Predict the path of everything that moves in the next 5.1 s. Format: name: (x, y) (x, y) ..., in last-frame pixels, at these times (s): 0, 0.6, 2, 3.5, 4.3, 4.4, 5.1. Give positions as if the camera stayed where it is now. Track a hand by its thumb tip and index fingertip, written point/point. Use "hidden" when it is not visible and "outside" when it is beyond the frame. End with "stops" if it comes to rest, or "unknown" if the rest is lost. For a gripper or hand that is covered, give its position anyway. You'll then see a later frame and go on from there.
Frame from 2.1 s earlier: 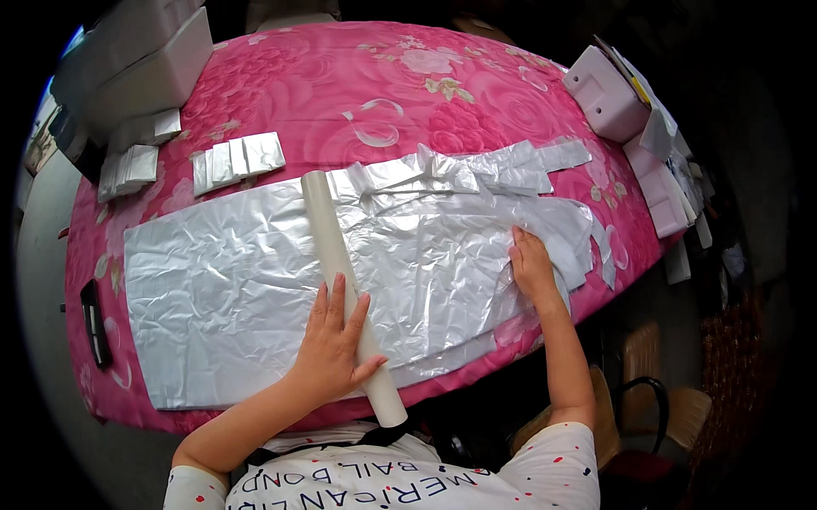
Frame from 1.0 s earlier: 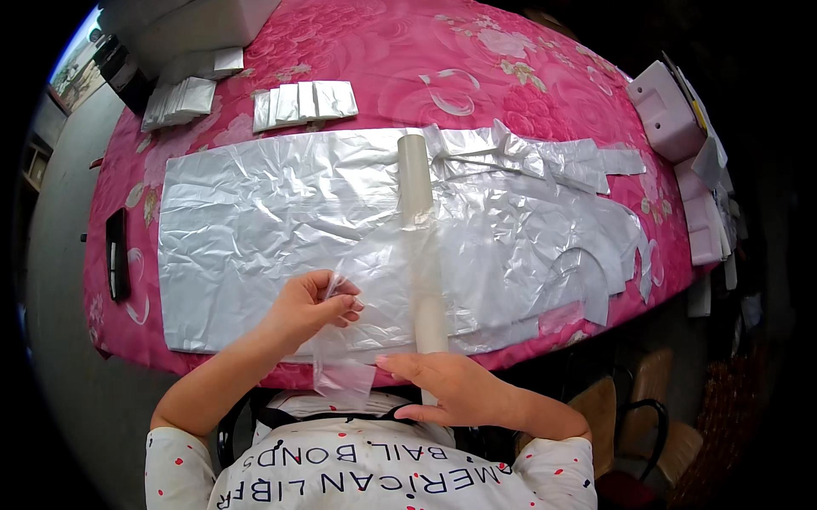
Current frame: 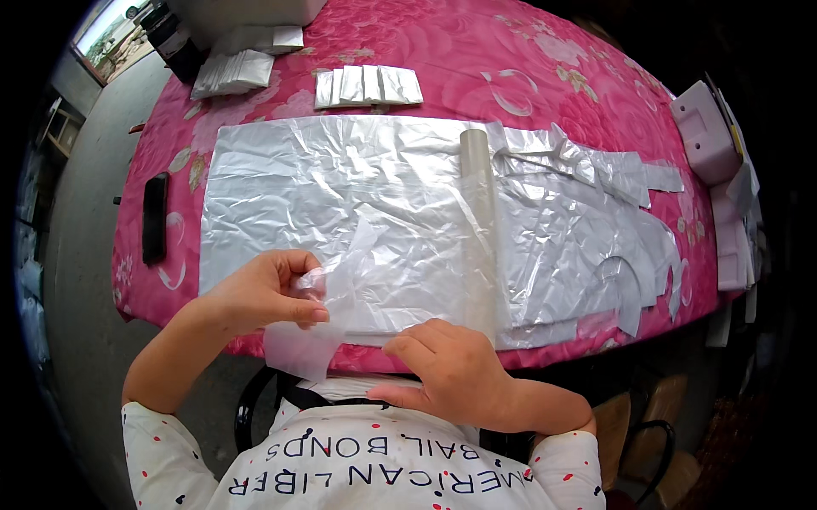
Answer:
white plastic tube: (480, 255) (477, 262) (477, 263) (477, 263) (335, 258) (306, 258) (224, 247)
translucent plastic bag: (377, 255) (355, 248) (438, 185) (398, 223) (329, 233) (304, 234) (238, 227)
left hand: (317, 313)/(308, 292) (349, 246)/(373, 215) (457, 294)/(456, 239) (443, 188)/(450, 146) (239, 247)/(225, 205) (201, 266)/(193, 230) (248, 365)/(212, 329)
right hand: (381, 388)/(402, 348) (462, 377)/(480, 366) (450, 75)/(435, 53) (559, 195)/(588, 162) (292, 369)/(252, 314) (289, 356)/(250, 306) (198, 284)/(185, 251)

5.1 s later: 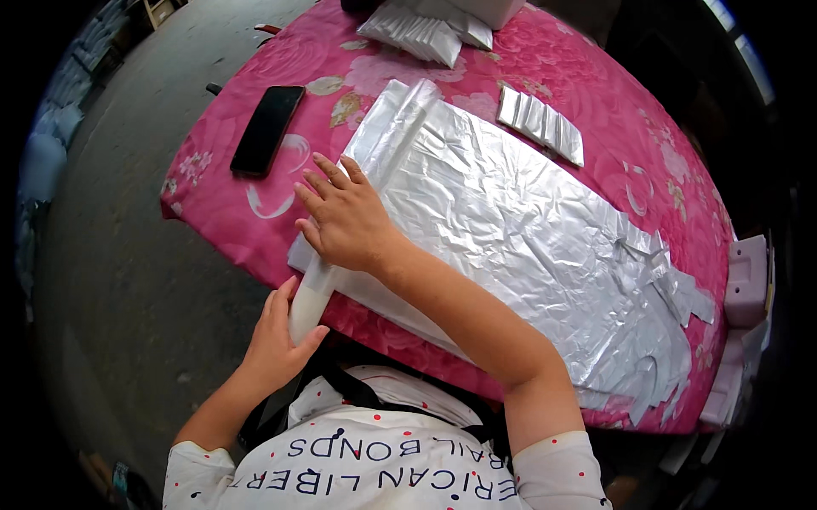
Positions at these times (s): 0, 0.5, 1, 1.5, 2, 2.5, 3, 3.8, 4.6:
white plastic tube: (354, 201) (395, 188) (445, 202) (453, 208) (498, 242) (467, 249) (425, 326) (419, 327) (470, 308)
translucent plastic bag: (364, 185) (406, 164) (468, 180) (470, 184) (510, 218) (480, 233) (457, 300) (461, 305) (521, 255)
left hand: (320, 332)/(292, 277) (324, 382)/(378, 332) (396, 389)/(415, 336) (405, 385)/(415, 346) (340, 359)/(436, 387) (406, 330)/(407, 326) (373, 373)/(366, 370) (369, 373)/(366, 370) (421, 323)/(440, 279)
right hand: (303, 224)/(300, 182) (380, 180)/(368, 158) (442, 281)/(447, 275) (433, 316)/(437, 302) (451, 371)/(421, 312) (421, 362)/(430, 331) (385, 354)/(408, 332) (529, 256)/(533, 269) (587, 210)/(585, 219)

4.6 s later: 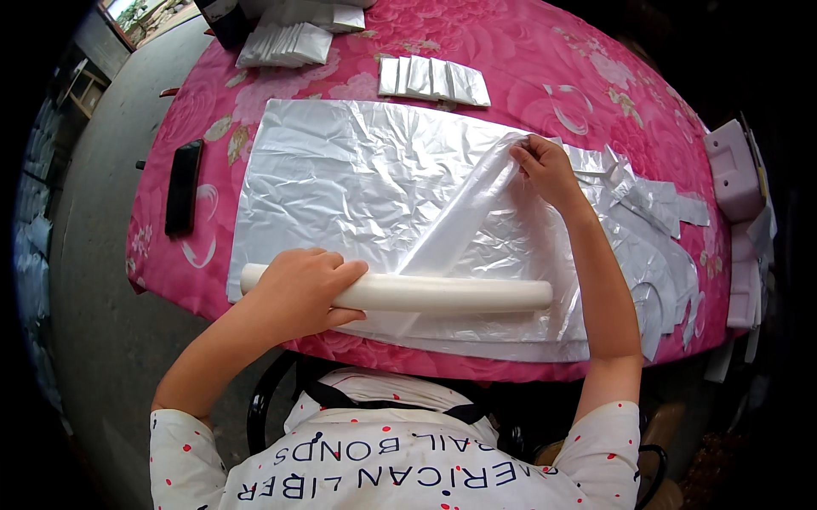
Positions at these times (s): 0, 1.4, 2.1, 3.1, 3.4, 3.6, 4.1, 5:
white plastic tube: (398, 293) (461, 267) (445, 149) stops
translucent plastic bag: (457, 219) (429, 232) (423, 250) (423, 264) (426, 215) (431, 212) (430, 208) (420, 254)
left hand: (355, 322)/(360, 274) (411, 376)/(439, 321) (395, 375)/(429, 351) (398, 301)/(417, 261) (408, 269)/(396, 208) (432, 302)/(424, 240) (417, 282)/(421, 229) (387, 293)/(413, 267)
right hand: (512, 149)/(516, 159) (494, 293)/(484, 253) (463, 207)/(442, 171) (444, 290)/(435, 271) (439, 245)/(444, 259) (440, 246)/(444, 254) (444, 262)/(430, 223) (445, 284)/(434, 269)

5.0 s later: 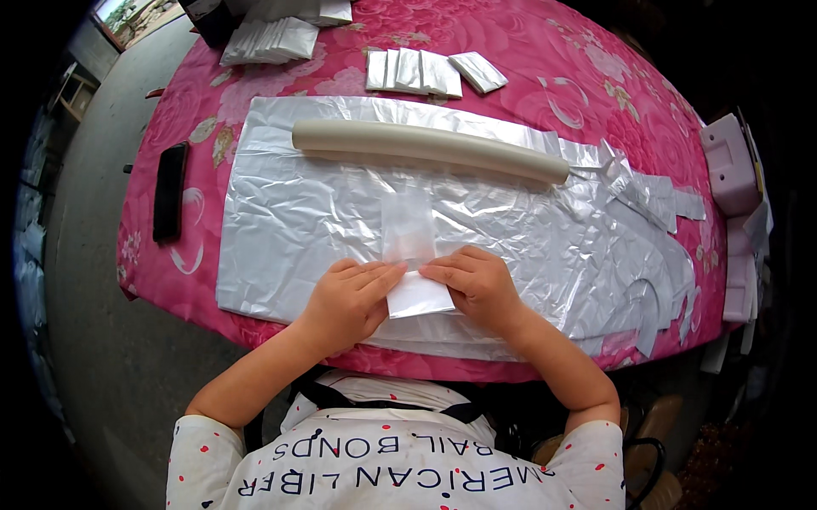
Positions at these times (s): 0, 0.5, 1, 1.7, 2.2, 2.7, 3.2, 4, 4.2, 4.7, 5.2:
translucent plastic bag: (412, 255) (407, 230) (413, 232) (409, 232) (438, 154) (462, 90) hidden hidden hidden hidden hidden
small bunch of folded plastic bags: (426, 73) (426, 73) (426, 73) (426, 73) (426, 73) (426, 73) (426, 87) (409, 183) (398, 205) (324, 52) (329, 47)
left hand: (378, 296)/(405, 269) (389, 248)/(358, 193) (437, 284)/(407, 206) (375, 317)/(356, 255) (314, 370)/(319, 364) (315, 140)/(311, 112) (410, 75)/(378, 75) (423, 218)/(393, 157) (399, 228)/(390, 183) (323, 56)/(310, 42) (341, 71)/(341, 29)
right hand: (438, 285)/(426, 270) (420, 229)/(437, 251) (419, 231)/(434, 252) (395, 253)/(388, 208) (291, 372)/(266, 336) (476, 89)/(474, 92) (452, 87)/(468, 84) (401, 227)/(414, 161) (401, 234)/(410, 172) (393, 250)/(387, 193) (384, 270)/(366, 233)

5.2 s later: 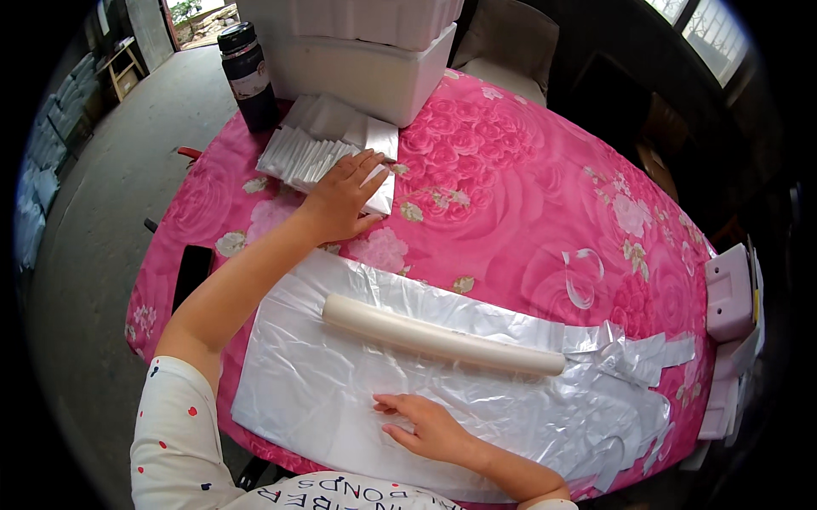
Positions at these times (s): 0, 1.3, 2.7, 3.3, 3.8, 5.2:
loose pile of folded plastic bags: (345, 125) (345, 125) (317, 116) (315, 119) (312, 121) (327, 118)
left hand: (378, 218)/(386, 171) (317, 288)/(310, 242) (319, 291)/(308, 245) (315, 289)/(306, 245) (312, 281)/(302, 244) (330, 129)/(316, 110)
right hand: (387, 429)/(376, 396) (344, 214)/(391, 181) (382, 142)/(384, 139) (402, 144)/(407, 136) (448, 208)/(449, 198) (377, 133)/(365, 124)

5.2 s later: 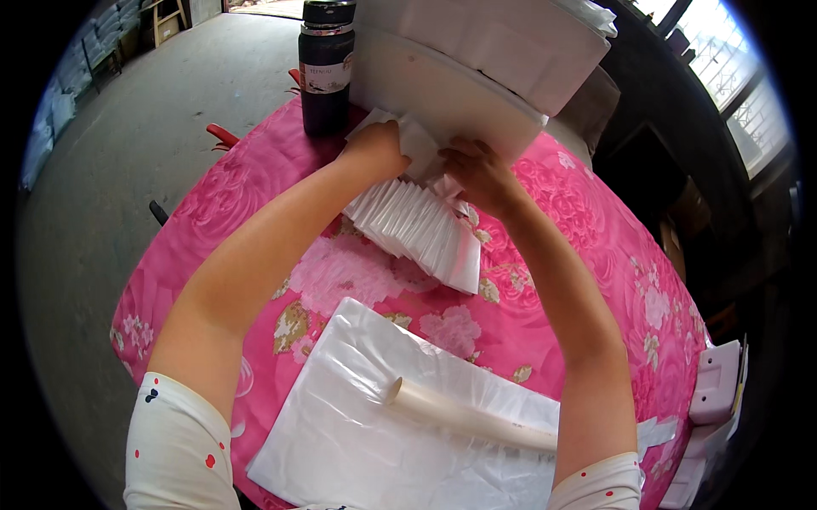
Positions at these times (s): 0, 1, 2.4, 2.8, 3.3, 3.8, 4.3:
white plastic tube: (485, 426) (485, 426) (485, 426) (487, 430) (502, 495) (508, 499) (515, 505)
left hand: (405, 161)/(392, 131) (410, 147)/(412, 124) (381, 183)/(392, 166) (409, 413)/(434, 398) outside/(515, 489) outside/(518, 504) outside
right hand: (457, 181)/(449, 168) (442, 166)/(428, 134) (496, 235)/(495, 229) (541, 438)/(550, 408) outside/(499, 503) (604, 487)/(611, 477) (600, 505)/(604, 505)

